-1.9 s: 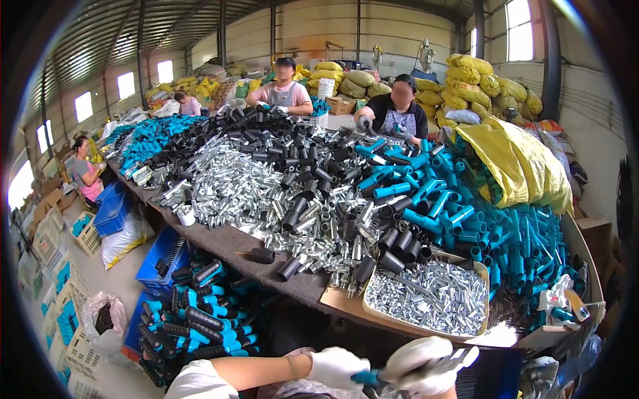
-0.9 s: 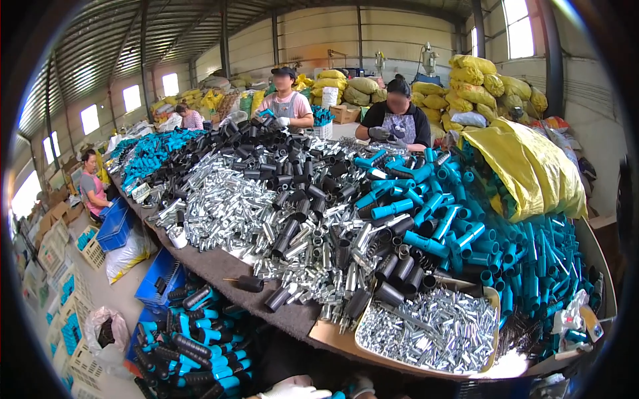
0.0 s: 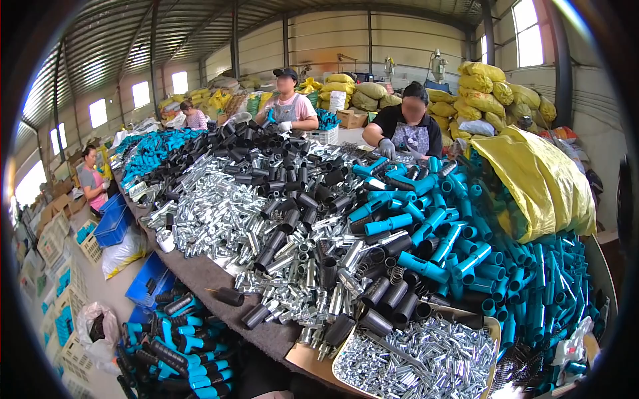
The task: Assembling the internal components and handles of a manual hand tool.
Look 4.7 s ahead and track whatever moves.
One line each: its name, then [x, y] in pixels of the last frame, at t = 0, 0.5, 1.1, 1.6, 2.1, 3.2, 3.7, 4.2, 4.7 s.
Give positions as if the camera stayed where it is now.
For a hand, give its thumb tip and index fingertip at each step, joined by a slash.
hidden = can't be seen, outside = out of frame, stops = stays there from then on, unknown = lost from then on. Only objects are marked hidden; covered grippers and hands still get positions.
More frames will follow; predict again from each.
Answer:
teal and black assembled hand tool: hidden hidden hidden [275, 390] [200, 338] hidden hidden hidden hidden
left hand: outside outside outside outside/[274, 383] [208, 350]/[195, 328] [245, 341]/[232, 325] [280, 383]/[283, 375] [323, 245]/[324, 236] [346, 235]/[349, 231]
right hand: [339, 357]/[341, 359] [336, 395]/[341, 393] [337, 391]/[337, 386] [382, 398]/[374, 396] outside outside outside outside outside

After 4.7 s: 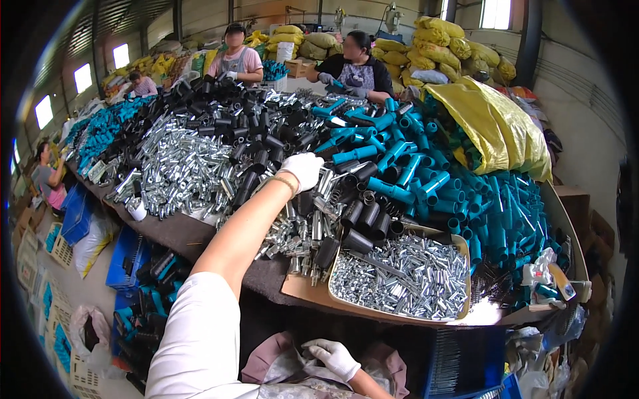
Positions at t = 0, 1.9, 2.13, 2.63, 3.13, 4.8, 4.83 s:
long slotted metal tube: hidden [272, 194] [277, 212] [298, 289] [315, 322] [326, 336] [329, 337]
short shiny metal sleeve: hidden hidden [333, 330] [340, 332] [326, 342] hidden hidden
left hand: [315, 171]/[317, 168] [266, 206]/[262, 203] [267, 234]/[270, 228] [292, 307]/[315, 305] [325, 345]/[328, 328] [291, 319]/[297, 298] [298, 323]/[304, 301]
right hand: [312, 348]/[305, 347] [358, 310]/[348, 289] [343, 323]/[336, 304] [349, 341]/[342, 325] [344, 342]/[310, 344] [385, 356]/[390, 351] [385, 361]/[391, 353]

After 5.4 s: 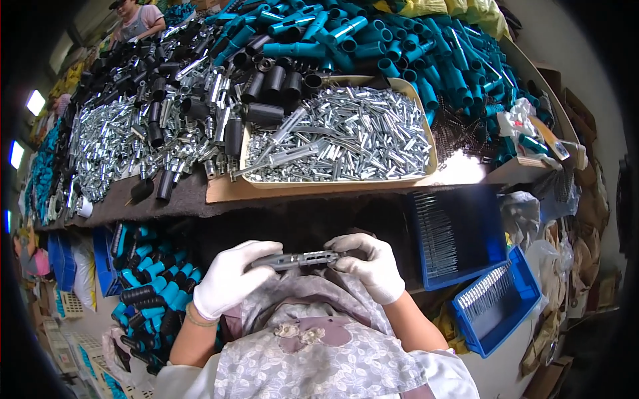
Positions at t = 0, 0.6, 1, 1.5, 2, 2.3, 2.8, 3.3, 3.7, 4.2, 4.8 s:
long slotted metal tube: [293, 260] [316, 278] [310, 266] [308, 271] [299, 264] [305, 262] [312, 270] [312, 262] [247, 243] [244, 236] [246, 249]
dark coil spring: [330, 256] [339, 272] [327, 258] [328, 260] [315, 255] [322, 253] [330, 259] [330, 251] [261, 216] [260, 212] [267, 223]
thin metal plunger rod: hidden hidden hidden hidden hidden hidden hidden [510, 253] [287, 251] [287, 251] [292, 245]
left hand: [270, 273]/[277, 246] [316, 287]/[320, 272] [299, 279]/[303, 258] [302, 282]/[305, 262] [289, 277]/[291, 258] [294, 273]/[297, 254] [303, 281]/[307, 262] [305, 278]/[308, 257] [252, 262]/[240, 235] [244, 251]/[239, 229] [248, 264]/[241, 239]
right hand: [339, 263]/[332, 249] [348, 273]/[342, 261] [440, 265]/[436, 263] [433, 267]/[431, 267] [438, 260]/[436, 260] [505, 278]/[506, 277] [484, 288]/[483, 287] [521, 255]/[520, 249] [301, 249]/[298, 236] [295, 261]/[289, 245] [317, 242]/[314, 240]

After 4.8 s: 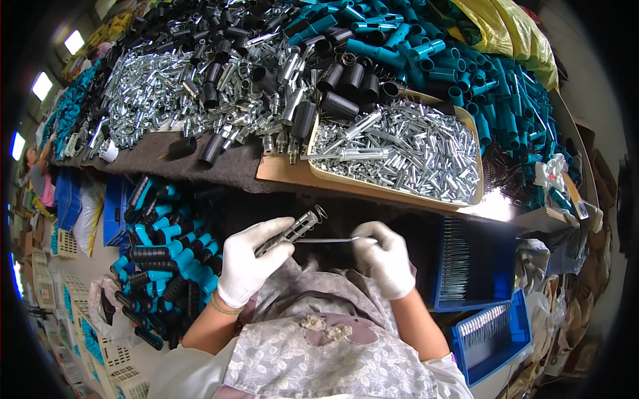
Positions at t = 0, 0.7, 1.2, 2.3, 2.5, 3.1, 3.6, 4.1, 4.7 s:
long slotted metal tube: [290, 233] [316, 261] [310, 264] [305, 252] [307, 250] [309, 250] [306, 249] [308, 274] [330, 270]
dark coil spring: [318, 213] [339, 253] [338, 258] [334, 242] [333, 242] [337, 240] [334, 235] hidden hidden
thin metal plunger rod: [334, 240] [356, 249] [353, 253] hidden hidden hidden hidden hidden hidden
teal plastic handle housing: hidden hidden hidden hidden hidden [482, 104] [475, 153] [360, 268] [320, 285]
left hand: [288, 250]/[286, 222] [309, 268]/[315, 245] [312, 279]/[314, 255] [307, 264]/[309, 245] [305, 263]/[307, 242] [310, 263]/[311, 241] [307, 262]/[304, 238] [318, 290]/[322, 263] [338, 302]/[339, 273]
right hand: [360, 243]/[357, 240] [350, 258]/[349, 250] [348, 264]/[354, 241] [401, 223]/[396, 203] [491, 135]/[496, 124] [497, 106]/[503, 100] [465, 178]/[459, 150] [367, 281]/[364, 258] [327, 287]/[318, 259]

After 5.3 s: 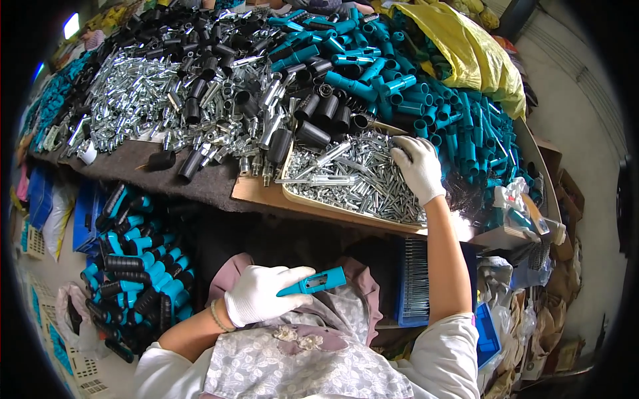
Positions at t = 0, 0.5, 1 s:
right hand: [395, 150]/[398, 138] [373, 171]/[372, 166] [394, 158]/[388, 148]

